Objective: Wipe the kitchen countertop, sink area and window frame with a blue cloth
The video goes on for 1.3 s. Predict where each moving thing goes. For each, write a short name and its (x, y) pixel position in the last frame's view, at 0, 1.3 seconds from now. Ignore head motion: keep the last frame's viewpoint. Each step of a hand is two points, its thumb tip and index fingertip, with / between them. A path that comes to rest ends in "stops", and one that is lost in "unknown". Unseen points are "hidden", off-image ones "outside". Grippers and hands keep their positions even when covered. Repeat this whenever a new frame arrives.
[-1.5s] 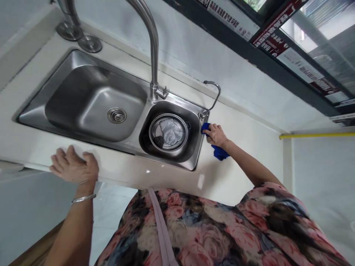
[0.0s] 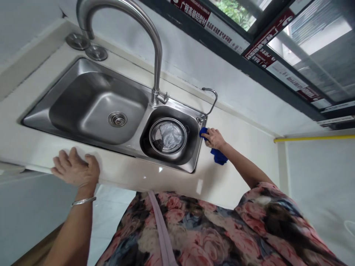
blue cloth: (215, 150) (215, 141)
right hand: (206, 141)/(201, 134) (207, 128)/(205, 122)

